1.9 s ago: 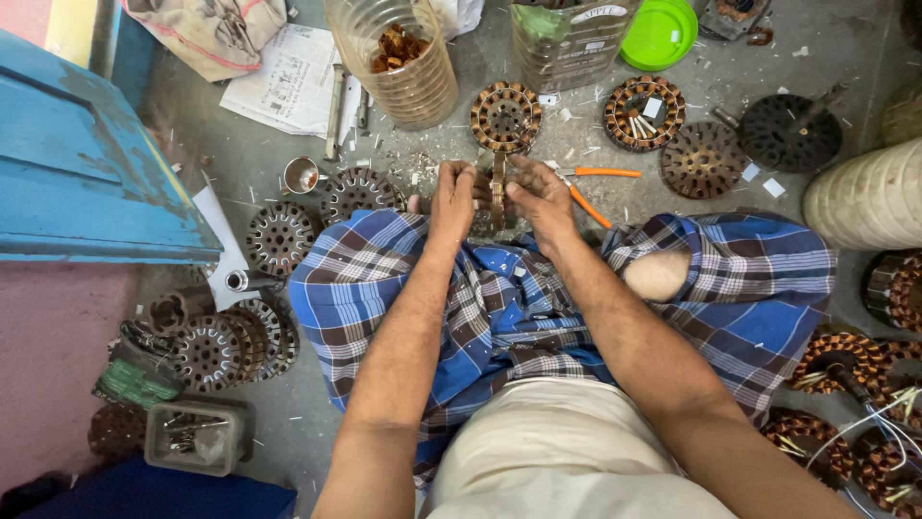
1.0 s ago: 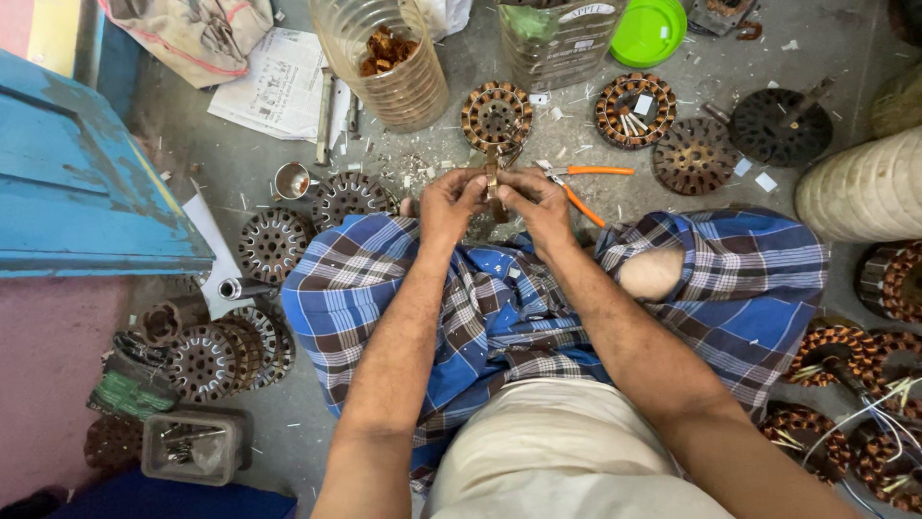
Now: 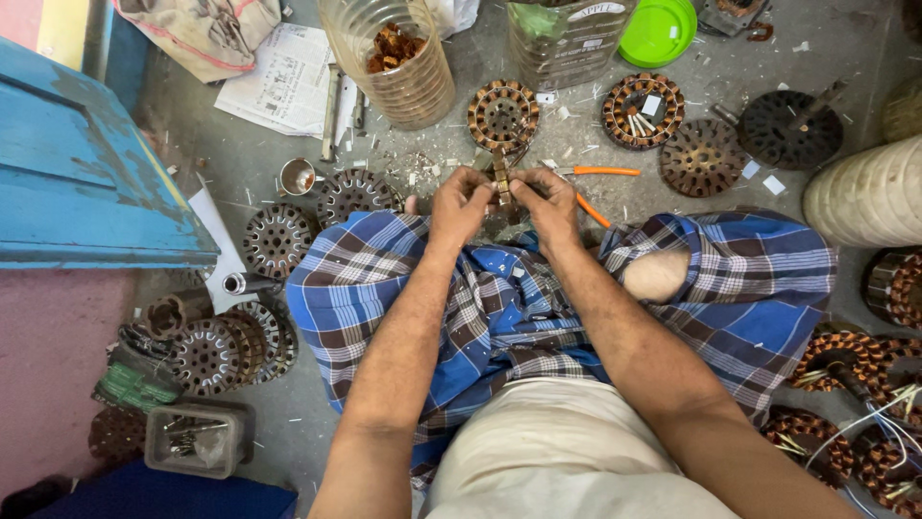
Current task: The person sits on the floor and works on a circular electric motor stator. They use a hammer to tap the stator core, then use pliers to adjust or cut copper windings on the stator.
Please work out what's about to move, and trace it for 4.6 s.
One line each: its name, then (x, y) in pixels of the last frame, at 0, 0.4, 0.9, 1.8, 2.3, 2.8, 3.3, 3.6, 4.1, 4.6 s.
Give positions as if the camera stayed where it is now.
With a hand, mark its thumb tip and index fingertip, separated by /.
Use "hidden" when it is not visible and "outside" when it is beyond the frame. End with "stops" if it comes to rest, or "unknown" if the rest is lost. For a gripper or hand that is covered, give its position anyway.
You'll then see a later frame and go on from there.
left hand: (489, 185)/(488, 183) (493, 183)/(495, 171) (484, 181)/(480, 179) (491, 181)/(496, 172) (473, 173)/(472, 173) (491, 182)/(497, 174) (479, 175)/(477, 173) (487, 175)/(488, 158) (488, 178)/(488, 174) (476, 175)/(469, 175)
right hand: (514, 184)/(514, 174) (514, 190)/(515, 176) (511, 199)/(517, 177) (506, 200)/(510, 180) (498, 203)/(514, 164) (513, 178)/(511, 174) (504, 198)/(505, 178) (506, 196)/(506, 166) (495, 206)/(507, 175) (492, 209)/(512, 167)

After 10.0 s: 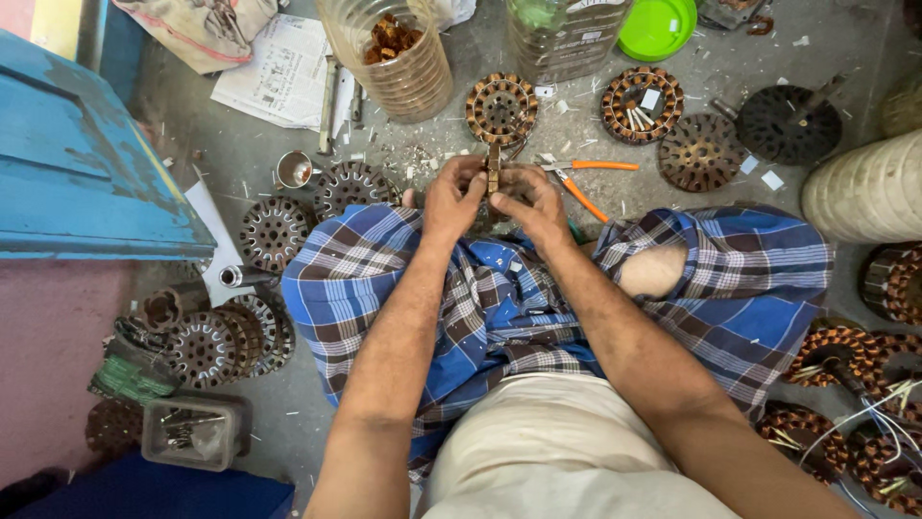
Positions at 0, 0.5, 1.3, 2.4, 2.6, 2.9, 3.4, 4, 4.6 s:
left hand: (481, 176)/(479, 163) (472, 174)/(470, 166) (485, 179)/(487, 167) (471, 169)/(467, 170) (482, 179)/(483, 164) (482, 175)/(485, 170) (456, 171)/(464, 165) (479, 181)/(482, 171) (481, 181)/(480, 179)

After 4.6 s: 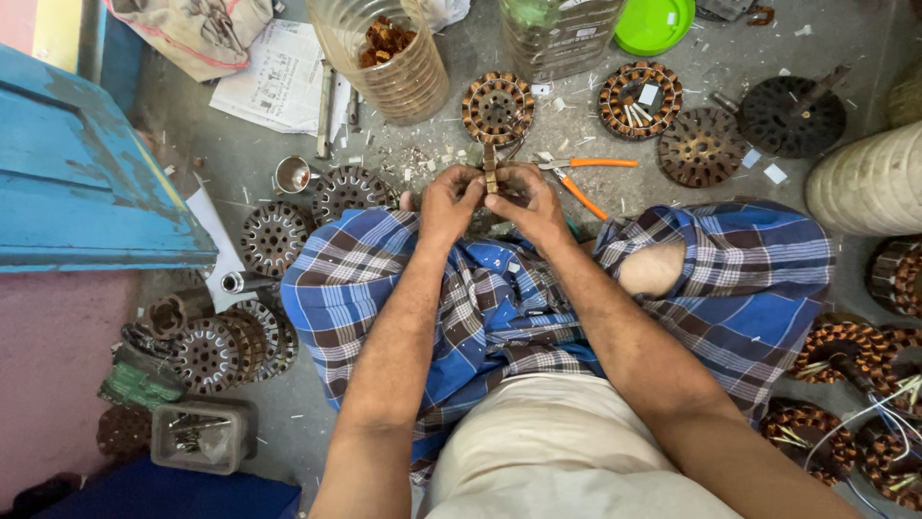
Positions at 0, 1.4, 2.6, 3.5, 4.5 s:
left hand: (479, 182)/(478, 180) (475, 181)/(479, 173) (477, 177)/(478, 156) (452, 169)/(461, 163) (466, 173)/(470, 169)
right hand: (490, 203)/(497, 179) (483, 211)/(489, 173) (484, 217)/(500, 156) (481, 221)/(493, 168) (480, 223)/(490, 173)

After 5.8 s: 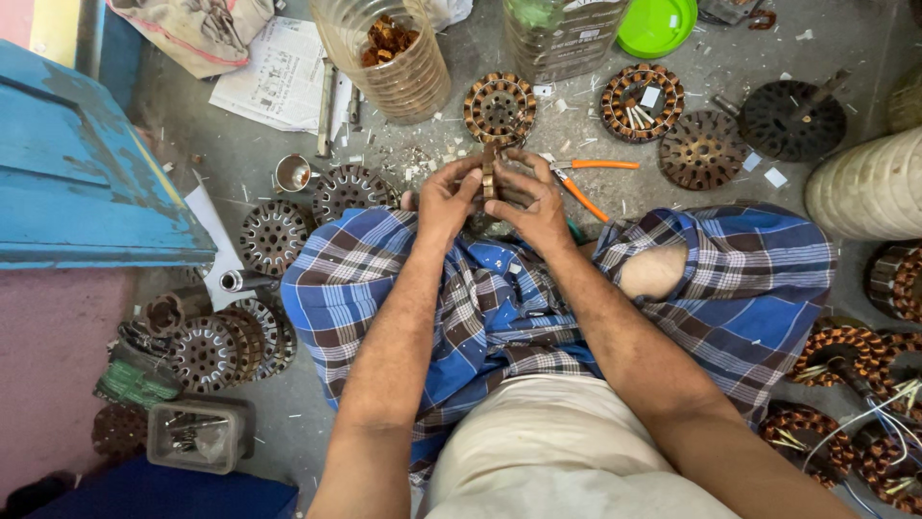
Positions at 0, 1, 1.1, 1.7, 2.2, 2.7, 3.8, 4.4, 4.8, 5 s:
left hand: (475, 175)/(480, 160) (478, 176)/(474, 172) (478, 177)/(471, 173) (477, 178)/(478, 174) (469, 173)/(473, 159) (483, 181)/(484, 173) (451, 166)/(459, 168) (474, 179)/(479, 174) (463, 165)/(470, 163) (469, 168)/(475, 178)
right hand: (487, 209)/(494, 169) (490, 219)/(502, 169) (487, 222)/(504, 168) (484, 217)/(502, 165) (482, 227)/(491, 171) (505, 179)/(507, 174) (497, 193)/(503, 168) (490, 197)/(495, 175) (484, 204)/(497, 163) (478, 214)/(486, 171)

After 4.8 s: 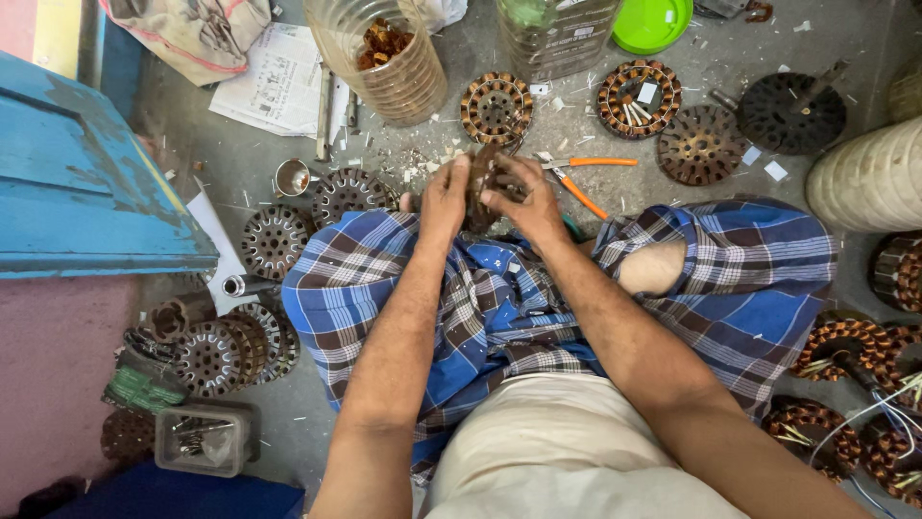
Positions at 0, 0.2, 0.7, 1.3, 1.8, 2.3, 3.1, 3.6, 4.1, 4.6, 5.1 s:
rusty brown stator core: (483, 187) (483, 188) (482, 188) (487, 188) (492, 199) (484, 197) (484, 190) (487, 184) (505, 197) (518, 207) (521, 192)
left hand: (461, 161)/(468, 159) (467, 165)/(473, 175) (470, 167)/(472, 174) (471, 164)/(478, 156) (482, 180)/(485, 178) (473, 179)/(481, 172) (459, 157)/(459, 173) (472, 169)/(468, 167) (492, 204)/(487, 193) (493, 207)/(502, 205) (488, 201)/(504, 192)
right hand: (482, 200)/(495, 159) (476, 211)/(484, 167) (476, 210)/(482, 176) (496, 207)/(496, 162) (503, 184)/(504, 174) (495, 200)/(495, 181) (466, 240)/(492, 168) (468, 239)/(504, 141) (488, 252)/(517, 170) (494, 261)/(530, 184) (497, 243)/(513, 202)

